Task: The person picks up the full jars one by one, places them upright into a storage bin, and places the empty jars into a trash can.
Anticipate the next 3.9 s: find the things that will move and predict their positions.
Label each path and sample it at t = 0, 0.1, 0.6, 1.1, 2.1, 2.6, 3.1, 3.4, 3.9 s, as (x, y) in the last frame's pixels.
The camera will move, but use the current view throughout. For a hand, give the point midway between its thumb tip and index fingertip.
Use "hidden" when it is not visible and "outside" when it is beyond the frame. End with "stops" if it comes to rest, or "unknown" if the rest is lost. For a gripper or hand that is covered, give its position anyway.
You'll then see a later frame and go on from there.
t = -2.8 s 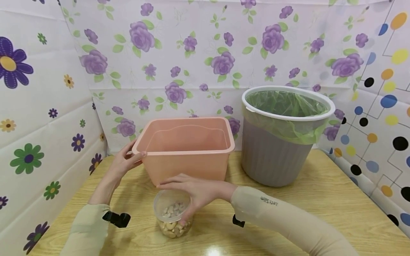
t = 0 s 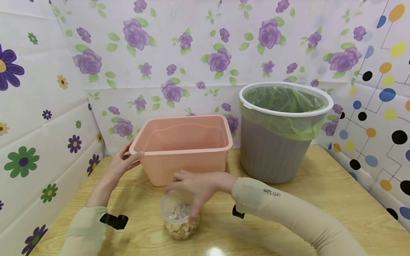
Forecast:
clear plastic jar of cashews: (180, 214) (181, 213) (183, 191) (187, 167) (189, 125) (194, 135) (197, 138) (195, 138) (193, 138)
right hand: (176, 205) (178, 204) (182, 183) (186, 158) (188, 117) (193, 126) (196, 128) stops

